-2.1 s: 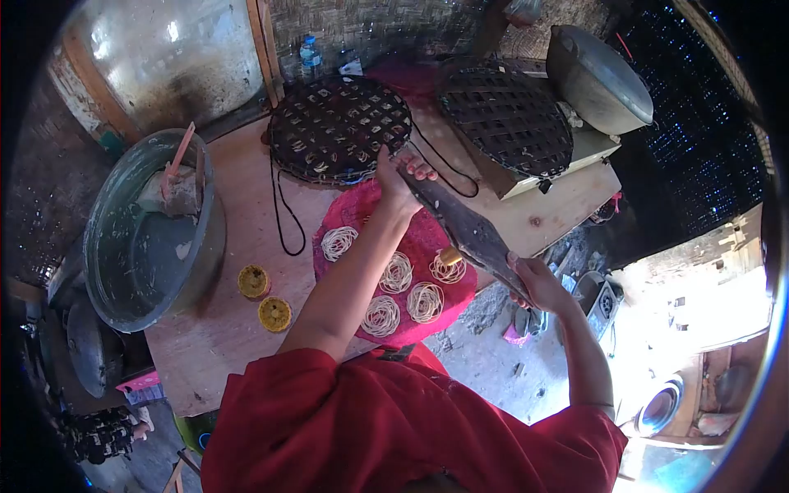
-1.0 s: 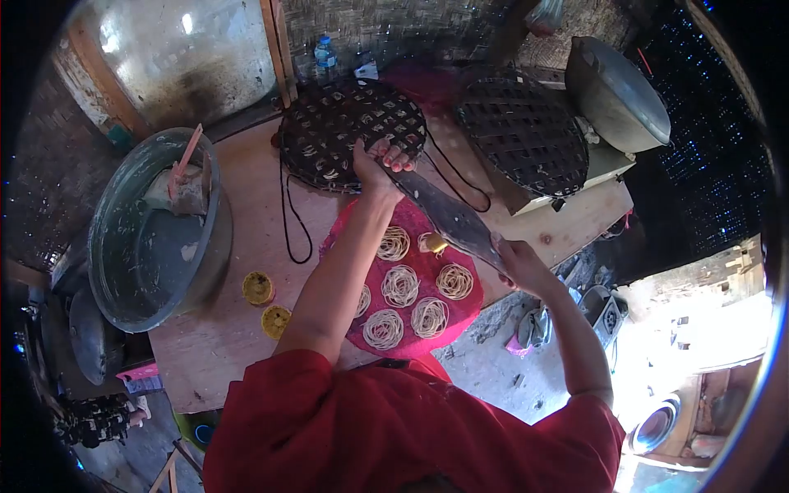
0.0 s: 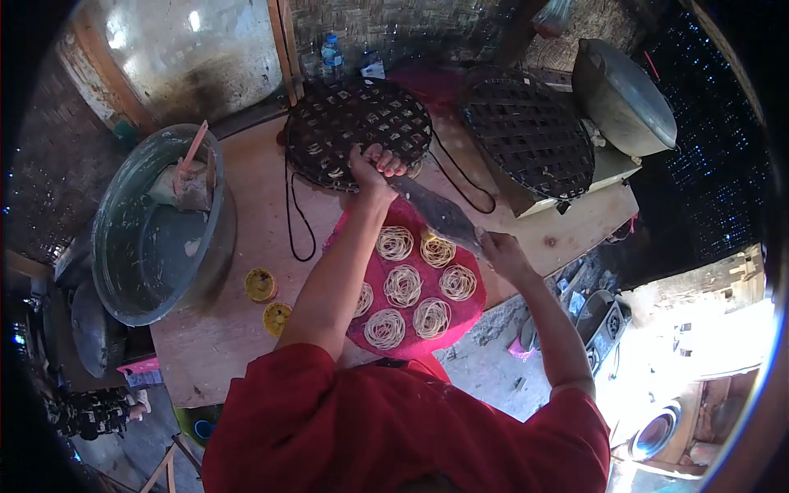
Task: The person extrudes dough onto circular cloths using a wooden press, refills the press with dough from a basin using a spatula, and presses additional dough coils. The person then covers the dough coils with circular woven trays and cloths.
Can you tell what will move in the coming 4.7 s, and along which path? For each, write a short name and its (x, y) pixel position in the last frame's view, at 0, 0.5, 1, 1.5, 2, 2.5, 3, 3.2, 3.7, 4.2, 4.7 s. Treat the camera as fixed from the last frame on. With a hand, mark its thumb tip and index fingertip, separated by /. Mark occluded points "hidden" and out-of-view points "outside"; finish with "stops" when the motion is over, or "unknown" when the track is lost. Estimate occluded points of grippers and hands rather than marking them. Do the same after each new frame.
wooden press barrel with brass nozzle: (438, 227) (345, 300) (292, 390) (146, 255) (28, 260) (85, 212) (80, 223) (85, 222) (90, 233) (100, 194) (72, 225)
wooden press plunger with white piston: (443, 214) (353, 267) (273, 348) (131, 222) (50, 332) stops
wooden-handled spatula: (211, 173) (211, 173) (211, 173) (201, 190) (193, 208) (194, 203) (205, 236) (196, 222) (128, 123) (76, 173) (73, 154)
left hand: (355, 139)/(372, 159) (383, 304)/(386, 264) (332, 354)/(339, 331) (152, 274)/(147, 249) (35, 241)/(32, 234) (98, 212)/(85, 203) (82, 219)/(76, 210) (98, 218)/(77, 213) (100, 229)/(93, 219) (111, 191)/(101, 171) (83, 212)/(68, 198)
right hand: (479, 229)/(484, 251) (444, 291)/(449, 269) (256, 408)/(198, 363) (102, 54)/(109, 6) (164, 201)/(167, 185) (181, 194)/(184, 196) (188, 237)/(187, 242) (175, 222)/(176, 223) (91, 132)/(104, 124) (62, 193)/(49, 185) (73, 198)/(61, 195)

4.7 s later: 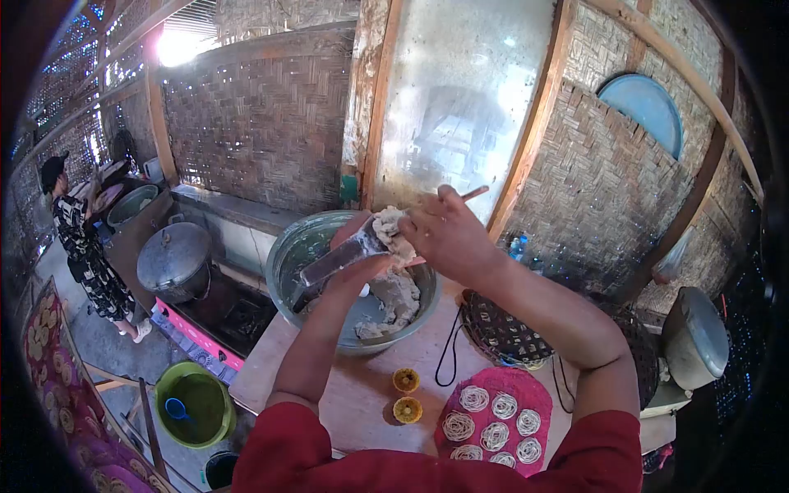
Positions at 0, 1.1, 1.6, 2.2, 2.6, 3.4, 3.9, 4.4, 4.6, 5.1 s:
wooden press barrel with brass nozzle: (374, 239) (385, 250) (368, 233) (343, 211) (310, 203) (465, 379) (499, 441) (551, 445) (567, 414) (566, 390)
wooden press plunger with white piston: (362, 290) (362, 290) (362, 290) (362, 290) (362, 290) (574, 375) (565, 429) (587, 449) (607, 411) (603, 380)
wooden-handled spatula: (432, 212) (439, 234) (431, 233) (406, 275) (417, 307) (432, 286) stops
left hand: (395, 245)/(388, 222) (391, 268)/(393, 241) (384, 242)/(380, 224) (363, 226)/(353, 213) (333, 227)/(329, 211) (475, 397)/(479, 374) (495, 474)/(505, 457) (559, 443)/(564, 398) (597, 372)/(573, 342) (577, 332)/(567, 338)
right hand: (424, 240)/(410, 224) (453, 249)/(444, 234) (467, 260)/(456, 233) (440, 289)/(426, 272) (428, 308)/(426, 306) (560, 386)/(550, 370) (533, 465)/(562, 428) outside/(539, 483) (562, 465)/(558, 451) (588, 405)/(574, 410)

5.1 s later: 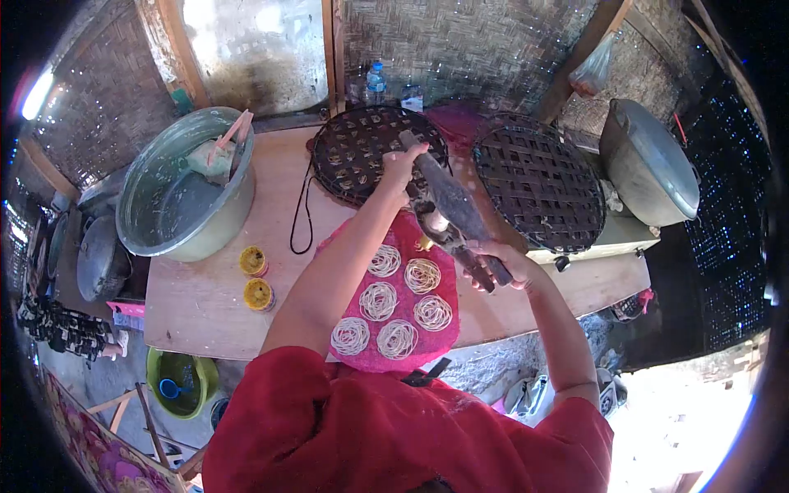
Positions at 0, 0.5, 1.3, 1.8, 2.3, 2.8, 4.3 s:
wooden press barrel with brass nozzle: (436, 227) (447, 220) (428, 217) (441, 226) (384, 213) (378, 203) (219, 342)
wooden press plunger with white piston: (455, 205) (472, 200) (454, 205) (456, 219) (380, 197) (365, 190) (224, 334)
left hand: (427, 144)/(420, 155) (430, 131)/(417, 140) (417, 137)/(397, 143) (426, 154)/(409, 158) (348, 146)/(337, 150) (341, 138)/(329, 142) (199, 283)/(174, 256)
right hand: (474, 246)/(464, 254) (489, 238)/(476, 245) (468, 241)/(462, 249) (473, 260)/(473, 255) (421, 218)/(427, 243) (428, 214)/(438, 232) (464, 281)/(465, 272)

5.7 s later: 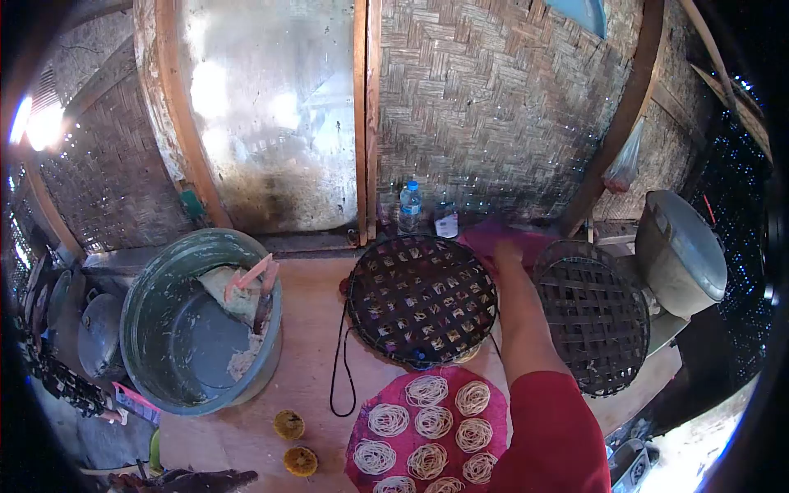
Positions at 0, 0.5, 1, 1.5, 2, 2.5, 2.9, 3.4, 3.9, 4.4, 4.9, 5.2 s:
wooden press barrel with brass nozzle: (191, 487) outside outside (178, 486) (184, 489) outside outside outside outside outside outside outside
wooden press plunger with white piston: (201, 482) outside (192, 488) (185, 483) (190, 486) outside outside outside outside outside outside outside
round pink mesh cloth: (499, 240) (505, 203) (502, 206) (455, 365) (433, 439) (428, 439) (425, 450) stops
left hand: (134, 481)/(111, 475) (141, 490)/(124, 486) (129, 474)/(110, 468) (122, 454)/(101, 445) (125, 456)/(103, 447) (138, 483)/(119, 480) unknown
right hand: (497, 248)/(498, 248) (526, 187)/(527, 185) (526, 178)/(509, 156) (607, 333)/(602, 313) (495, 398)/(494, 392) (493, 399)/(496, 385) outside outside outside outside outside outside

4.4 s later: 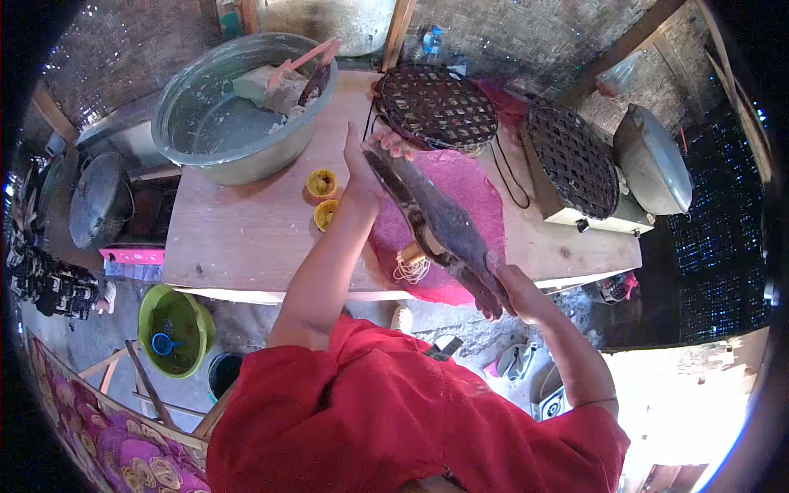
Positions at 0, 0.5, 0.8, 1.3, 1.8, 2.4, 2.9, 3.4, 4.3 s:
wooden press barrel with brass nozzle: (430, 242) (418, 239) (465, 256) (486, 267) (485, 268) (504, 253) (529, 255) (526, 254) (518, 240)
wooden press plunger with white piston: (448, 224) (432, 226) (484, 243) (506, 254) (503, 256) (523, 241) (548, 241) (546, 242) (533, 229)
left hand: (354, 119)/(375, 139) (356, 127)/(372, 149) (398, 141)/(425, 165) (424, 154)/(442, 175) (419, 157)/(439, 178) (451, 143)/(468, 168) (468, 146)/(488, 170) (467, 155)/(486, 175) (469, 149)/(474, 167)
right hand: (495, 253)/(480, 295) (469, 258)/(459, 283) (525, 270)/(502, 300) (539, 280)/(525, 315) (534, 281)/(522, 315) (548, 267)/(530, 294) (569, 264)/(561, 298) (566, 269)/(557, 303) (539, 246)/(509, 247)

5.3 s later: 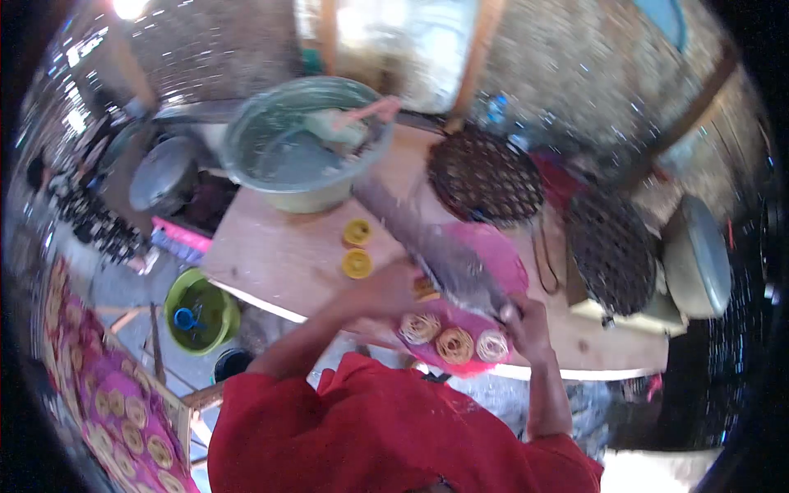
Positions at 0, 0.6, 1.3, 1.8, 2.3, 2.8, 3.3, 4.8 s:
wooden press barrel with brass nozzle: (440, 276) (402, 276) (228, 93) (195, 54) (258, 78) (252, 79) (257, 82) (315, 84)
wooden press plunger with white piston: (452, 261) (426, 237) (469, 62) (323, 136) stops
wooden-handled spatula: (376, 133) hidden hidden (365, 115) (370, 150) (351, 191) (371, 174) (355, 84)
left hand: (441, 311)/(430, 277) (417, 310)/(425, 301) (255, 108)/(258, 95) (216, 47)/(214, 40) (273, 85)/(264, 71) (267, 80)/(256, 69) (273, 84)/(261, 68) (329, 90)/(330, 77)
right hand: (497, 310)/(496, 311) (405, 366)/(344, 271) (506, 4)/(501, 5) (328, 97)/(327, 107) (347, 123)/(339, 128) (330, 162)/(319, 165) (347, 117)/(343, 119) (346, 76)/(335, 65)

